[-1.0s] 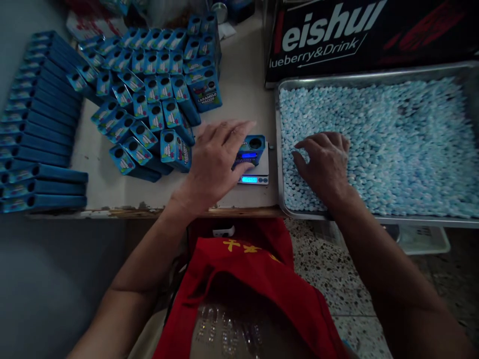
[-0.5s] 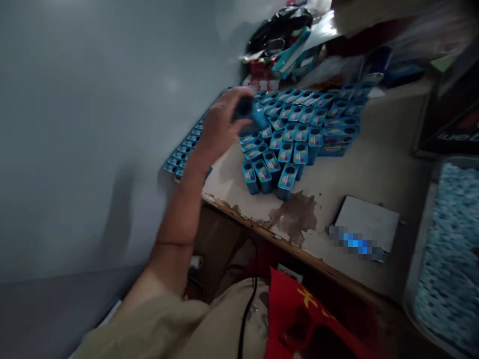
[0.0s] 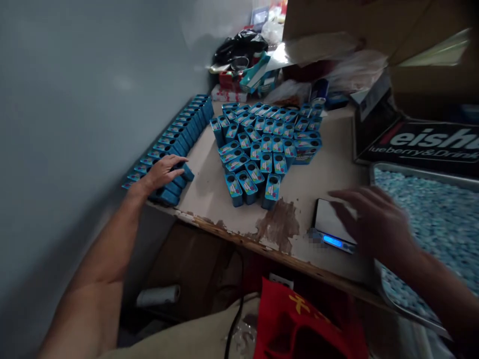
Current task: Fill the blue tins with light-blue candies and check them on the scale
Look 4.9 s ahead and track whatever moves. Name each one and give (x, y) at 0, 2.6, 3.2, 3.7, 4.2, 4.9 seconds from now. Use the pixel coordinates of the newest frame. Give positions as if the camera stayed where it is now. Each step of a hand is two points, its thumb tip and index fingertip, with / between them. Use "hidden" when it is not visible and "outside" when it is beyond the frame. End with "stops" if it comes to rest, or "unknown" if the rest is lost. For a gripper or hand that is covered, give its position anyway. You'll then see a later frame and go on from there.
blue candy tin: (178, 172) (203, 166) stops
blue candy tin: (272, 190) (272, 190) (272, 190) (272, 190) (378, 203) (370, 180)
left hand: (183, 168)/(187, 161) (265, 211)/(300, 201) (304, 224)/(316, 222) (317, 214)/(321, 190) (379, 206)/(393, 196) (382, 189)/(373, 170)
right hand: (333, 202)/(321, 197) (433, 227)/(438, 228) (430, 224)/(425, 219) (436, 213)/(424, 209) (437, 196)/(425, 200) (423, 197)/(430, 195)

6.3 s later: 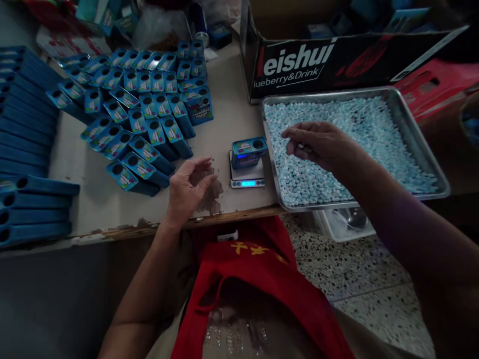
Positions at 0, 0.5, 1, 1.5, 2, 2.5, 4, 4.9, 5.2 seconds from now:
blue candy tin: (249, 152) (249, 152) (249, 152) (249, 152) (249, 152) (249, 152) (248, 146) (263, 129) (190, 113)
left hand: (217, 176)/(210, 159) (206, 179)/(199, 162) (208, 178)/(203, 163) (205, 179)/(198, 167) (211, 181)/(204, 169) (211, 181)/(205, 169) (250, 154)/(252, 137) (255, 131)/(263, 120) (180, 120)/(173, 95)
right hand: (279, 132)/(284, 139) (253, 131)/(265, 139) (263, 134)/(267, 127) (250, 139)/(253, 133) (254, 151)/(247, 127) (255, 144)/(255, 121) unknown

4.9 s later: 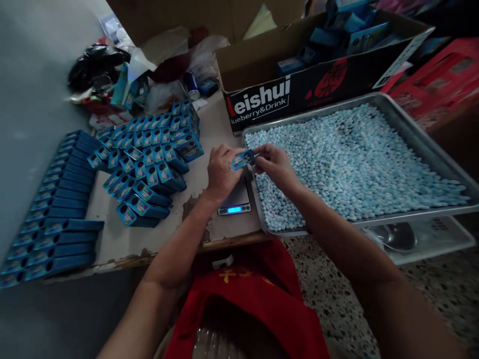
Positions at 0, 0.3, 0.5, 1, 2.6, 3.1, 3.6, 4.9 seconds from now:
blue candy tin: (242, 161) (175, 162) (69, 183) (80, 224) hidden (77, 218) stops
blue candy tin: (144, 207) (144, 207) (144, 207) (144, 207) (144, 207) hidden hidden (164, 193)
blue candy tin: (132, 215) (132, 215) (132, 215) (132, 215) (132, 215) hidden hidden (152, 196)
left hand: (238, 162)/(242, 152) (170, 167)/(161, 152) (73, 195)/(61, 174) (82, 222)/(88, 209) (83, 214)/(78, 198) unknown
right hand: (249, 157)/(253, 155) (269, 156)/(268, 151) (259, 165)/(256, 156) (189, 197)/(183, 196) (238, 180)/(248, 177) (282, 184)/(281, 172) (288, 196)/(284, 191) (241, 169)/(233, 167)

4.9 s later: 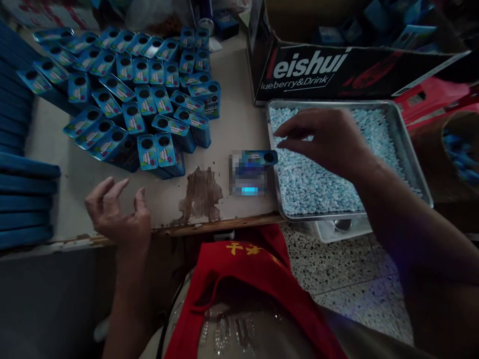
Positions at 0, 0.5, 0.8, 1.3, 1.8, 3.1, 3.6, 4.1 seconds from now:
blue candy tin: (257, 161) (257, 161) (257, 161) (257, 161) (264, 159) outside (40, 154) (40, 154)
blue candy tin: (168, 153) (168, 153) (168, 153) (168, 153) (168, 153) (251, 162) (257, 159) (257, 159)
left hand: (141, 192)/(126, 180) (175, 197)/(175, 190) (189, 202)/(193, 198) (204, 189)/(206, 184) (255, 162)/(243, 165) (22, 153)/(21, 151) unknown
right hand: (280, 144)/(271, 140) (292, 156)/(290, 152) (267, 149)/(257, 145) (266, 151)/(259, 148) unknown

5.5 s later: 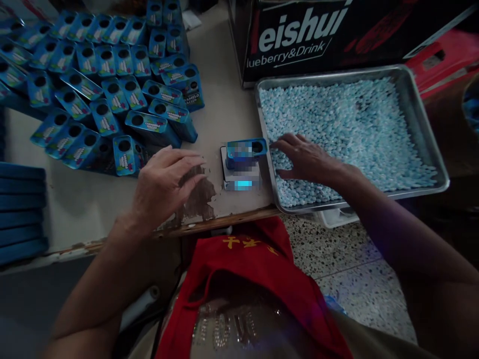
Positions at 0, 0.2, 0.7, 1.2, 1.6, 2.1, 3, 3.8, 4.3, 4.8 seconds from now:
blue candy tin: (245, 153) (245, 153) (251, 151) (246, 153) (243, 152) (290, 135) (249, 148) (240, 158) stops
left hand: (201, 174)/(207, 166) (223, 159)/(223, 152) (258, 143)/(259, 143) (242, 165)/(235, 144) (242, 168)/(234, 139) (295, 149)/(289, 126) (260, 157)/(245, 141) (224, 162)/(213, 154) (215, 180)/(212, 149) (235, 173)/(225, 153)
right hand: (280, 170)/(270, 151) (286, 173)/(278, 169) (282, 184)/(275, 171) (287, 164)/(282, 165) (296, 143)/(301, 143) (351, 94)/(322, 117) (330, 125)/(330, 126) (289, 168)/(290, 165) (303, 164)/(296, 162) (296, 163)/(291, 159)

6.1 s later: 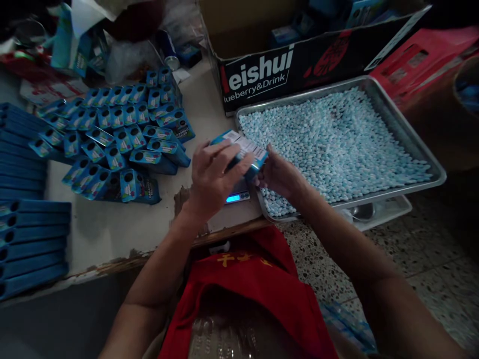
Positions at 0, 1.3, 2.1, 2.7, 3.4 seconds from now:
blue candy tin: (239, 155) (230, 170) stops
left hand: (236, 163)/(251, 157) (214, 181)/(203, 172) (240, 176)/(222, 153) (220, 185)/(199, 161) (235, 189)/(219, 159)
right hand: (264, 132)/(251, 156) (264, 163)/(262, 160) (262, 157)/(263, 159) (243, 165)/(238, 165) (199, 133)/(195, 130)

